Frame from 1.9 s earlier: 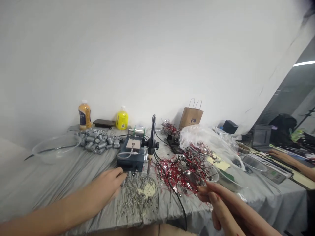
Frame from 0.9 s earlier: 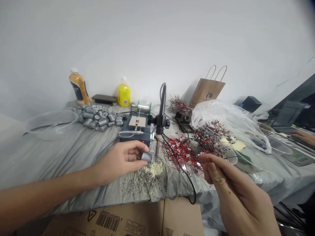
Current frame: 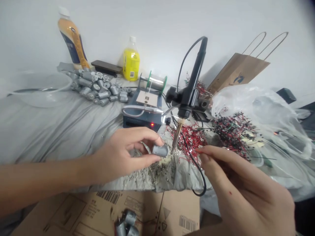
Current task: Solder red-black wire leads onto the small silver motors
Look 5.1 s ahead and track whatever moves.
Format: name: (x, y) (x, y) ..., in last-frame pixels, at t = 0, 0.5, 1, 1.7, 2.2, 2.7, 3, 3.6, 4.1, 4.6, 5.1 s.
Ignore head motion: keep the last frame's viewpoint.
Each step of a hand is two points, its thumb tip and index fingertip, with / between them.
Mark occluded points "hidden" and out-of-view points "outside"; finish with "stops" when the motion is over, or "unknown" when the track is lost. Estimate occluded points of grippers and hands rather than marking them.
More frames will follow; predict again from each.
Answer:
small silver motor: (160, 151) (161, 144) (162, 149) (161, 151) (161, 151) (162, 150) stops
red wire lead with metal tab: (196, 151) (187, 149) (194, 153) (192, 156) (192, 157) (194, 156) (187, 155) (182, 155) stops
left hand: (161, 159)/(161, 147) (162, 152)/(164, 141) (165, 158)/(161, 143) (164, 159)/(162, 143) (165, 160)/(163, 144) (166, 157)/(164, 142) (166, 157)/(165, 142) (166, 158)/(165, 142) (166, 154)/(164, 141) stops
right hand: (204, 156)/(197, 155) (196, 156)/(186, 150) (204, 157)/(198, 158) (202, 161)/(197, 162) (200, 160)/(196, 160) (202, 161)/(198, 162) (196, 159)/(192, 161) (193, 159)/(190, 162) stops

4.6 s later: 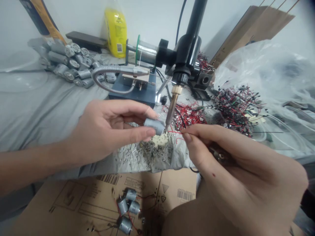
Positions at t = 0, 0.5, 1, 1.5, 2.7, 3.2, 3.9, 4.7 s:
left hand: (159, 133)/(157, 118) (160, 135)/(158, 119) (161, 131)/(158, 118) (161, 131)/(159, 118) (161, 133)/(160, 119) (161, 134)/(161, 120) (161, 136)/(158, 121) (160, 143)/(157, 127)
right hand: (190, 136)/(185, 137) (191, 137)/(187, 138) (192, 136)/(186, 137) (194, 136)/(187, 135) (194, 138)/(187, 138) (191, 136)/(184, 140) (189, 137)/(181, 142) (185, 137)/(176, 144)

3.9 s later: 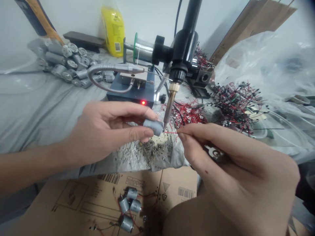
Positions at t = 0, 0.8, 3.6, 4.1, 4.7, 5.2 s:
small silver motor: (153, 127) (152, 131) (149, 129) (150, 128) (152, 132) (152, 135)
red wire lead with metal tab: (174, 133) (171, 135) (173, 142) (175, 140) (179, 144) (166, 141)
left hand: (159, 134)/(156, 120) (159, 142)/(155, 125) (152, 129)/(152, 120) (151, 128)/(153, 119) (153, 140)/(153, 127) (153, 143)/(154, 130)

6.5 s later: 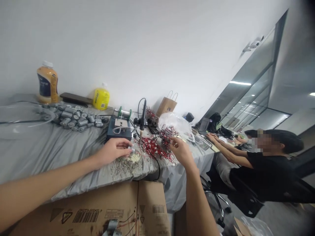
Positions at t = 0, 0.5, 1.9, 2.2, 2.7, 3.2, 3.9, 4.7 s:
red-black wire lead: hidden hidden hidden hidden (173, 135) (174, 132) (175, 127) (176, 121)
right hand: (167, 144)/(170, 141) (179, 141)/(181, 140) (175, 136)/(177, 134) (171, 140)/(172, 137) (170, 136)/(172, 134) (170, 135)/(172, 132) unknown

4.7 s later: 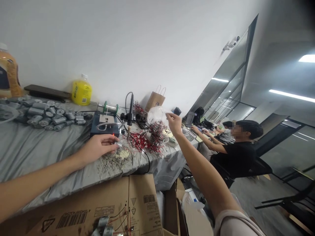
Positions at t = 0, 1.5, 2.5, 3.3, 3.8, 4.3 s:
red-black wire lead: (164, 115) (179, 119) (186, 112) (170, 110) (175, 113) (171, 116)
right hand: (163, 115)/(165, 114) (176, 118)/(178, 114) (187, 110)/(185, 108) (174, 103)/(172, 104) (178, 108)/(176, 110) (178, 108)/(180, 109)

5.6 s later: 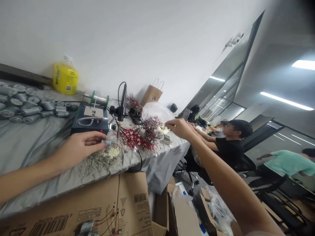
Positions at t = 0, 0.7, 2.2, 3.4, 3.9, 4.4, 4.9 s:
red-black wire lead: (163, 126) (170, 118) hidden (158, 131) (157, 131) (158, 131) (159, 133)
right hand: (167, 121)/(168, 120) (174, 115)/(176, 115) unknown

